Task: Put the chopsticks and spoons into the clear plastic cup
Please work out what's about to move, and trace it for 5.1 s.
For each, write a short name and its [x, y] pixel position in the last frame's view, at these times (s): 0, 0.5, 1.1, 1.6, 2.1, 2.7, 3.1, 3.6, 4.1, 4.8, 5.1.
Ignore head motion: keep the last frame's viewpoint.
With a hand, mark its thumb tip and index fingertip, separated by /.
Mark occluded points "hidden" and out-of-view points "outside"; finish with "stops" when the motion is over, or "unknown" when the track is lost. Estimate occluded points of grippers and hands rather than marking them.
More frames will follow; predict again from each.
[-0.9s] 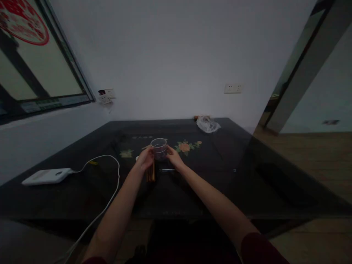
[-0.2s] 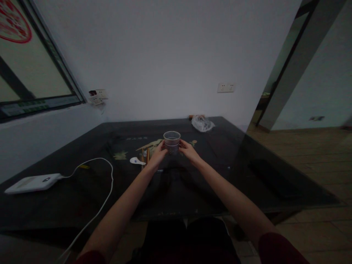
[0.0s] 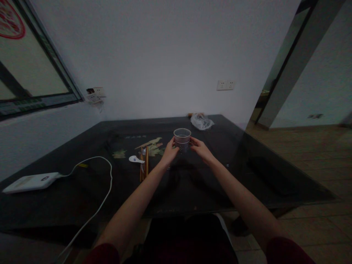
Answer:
clear plastic cup: [182, 139] [189, 145] [191, 147] stops
pair of wooden chopsticks: [145, 164] [145, 164] [145, 164] [145, 164] [145, 164] [145, 164] [145, 164] [144, 165] [167, 163] [176, 164] [176, 164]
white soup spoon: [135, 159] [135, 159] [135, 159] [135, 159] [135, 159] [136, 160] [136, 160] [140, 155] [161, 152] [169, 155] [169, 155]
right hand: [190, 148]/[185, 136] [198, 155]/[193, 143] [200, 154]/[195, 144] [200, 154]/[196, 146] [200, 154]/[198, 147] [188, 151]/[185, 150] [148, 160]/[147, 156] [145, 165]/[142, 162] [166, 165]/[161, 161] [176, 163]/[173, 162] [175, 162]/[172, 161]

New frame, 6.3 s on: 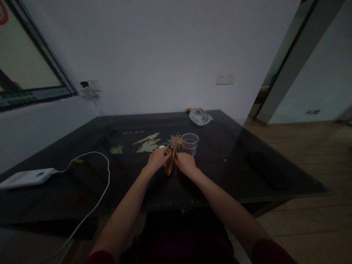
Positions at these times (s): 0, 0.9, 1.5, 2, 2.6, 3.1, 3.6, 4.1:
pair of wooden chopsticks: hidden [177, 155] [181, 160] [182, 159] [175, 148] [176, 143] [177, 147] [179, 146]
left hand: [170, 153]/[170, 154] [170, 160]/[168, 165] [171, 160]/[168, 165] [173, 162]/[170, 167] [177, 148]/[177, 152] [177, 148]/[178, 148] [179, 151]/[179, 151] [179, 152]/[180, 153]
right hand: [174, 157]/[176, 159] [175, 159]/[176, 156] [180, 163]/[182, 161] [180, 162]/[183, 160] [174, 156]/[178, 154] [175, 154]/[179, 152] [179, 156]/[182, 156] [178, 145]/[175, 144]

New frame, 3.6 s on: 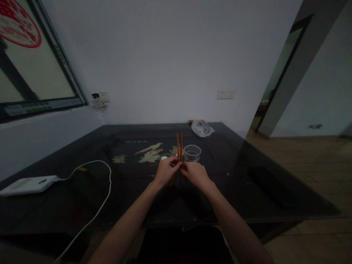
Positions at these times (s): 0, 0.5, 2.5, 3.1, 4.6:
pair of wooden chopsticks: [180, 158] [181, 158] [193, 140] stops
left hand: [181, 163]/[181, 163] [182, 165]/[183, 165] [194, 163]/[188, 151] [194, 164]/[188, 151] [188, 164]/[184, 151]
right hand: [181, 168]/[184, 168] [181, 157]/[178, 156] [191, 139]/[192, 140] [191, 141]/[192, 142] [204, 159]/[203, 154]

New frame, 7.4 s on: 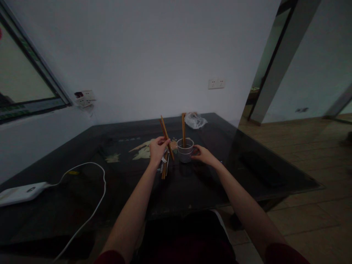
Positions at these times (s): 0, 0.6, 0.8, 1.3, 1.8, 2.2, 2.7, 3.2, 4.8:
pair of wooden chopsticks: [167, 139] [168, 141] [168, 141] [164, 117] [180, 125] [179, 131] [179, 133] [180, 133] hidden
white soup spoon: [163, 159] [163, 159] [163, 159] [163, 159] [163, 159] [163, 159] [163, 159] [163, 159] [156, 158]
left hand: [170, 140]/[167, 139] [171, 143]/[170, 143] [170, 142]/[169, 143] [171, 122]/[169, 121] [182, 128]/[181, 128] [181, 133]/[179, 134] [182, 136]/[180, 135] [181, 135]/[179, 133] [161, 156]/[162, 156]
right hand: [191, 158]/[191, 148] [191, 158]/[191, 147] [191, 158]/[191, 147] [188, 160]/[189, 146] [185, 160]/[187, 147] [185, 159]/[188, 148] [185, 159]/[188, 147] [185, 159]/[188, 147] [162, 156]/[162, 153]

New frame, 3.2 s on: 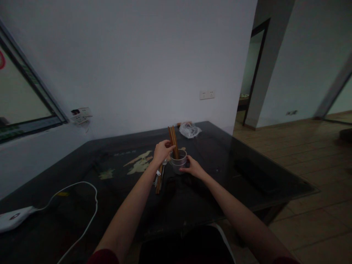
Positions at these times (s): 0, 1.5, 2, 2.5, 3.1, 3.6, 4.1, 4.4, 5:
pair of wooden chopsticks: [160, 179] [160, 179] [159, 174] [157, 168] [155, 162] [163, 161] [170, 156] [184, 148] [183, 137]
white soup spoon: [158, 172] [152, 171] [148, 173] [146, 173] [139, 180] [137, 182] [135, 172] stops
left hand: [175, 146]/[173, 144] [156, 169]/[157, 169] [155, 169]/[156, 170] [154, 168]/[155, 169] [155, 164]/[156, 167] [159, 165]/[161, 166] [163, 158]/[165, 158] [169, 160]/[168, 154] [183, 167]/[175, 155]
right hand: [180, 170]/[182, 158] [156, 168]/[157, 165] unknown

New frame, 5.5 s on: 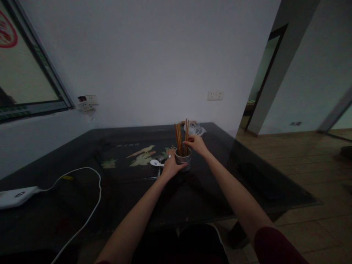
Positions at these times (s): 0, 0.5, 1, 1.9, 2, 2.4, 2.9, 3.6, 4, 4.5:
left hand: [186, 164]/[178, 152] [185, 166]/[178, 152] [185, 166]/[179, 152] [185, 166]/[178, 152] [185, 166]/[178, 152] [185, 166]/[178, 152] [185, 166]/[178, 152] [183, 165]/[178, 152] [181, 166]/[177, 152] [169, 161]/[168, 153]
right hand: [183, 143]/[185, 143] [182, 144]/[184, 144] [182, 147]/[184, 146] [182, 145]/[184, 147] [182, 145]/[184, 146] [182, 146]/[183, 145] [182, 147]/[183, 146] [196, 152]/[194, 152] [189, 166]/[189, 159] [189, 169]/[189, 160]

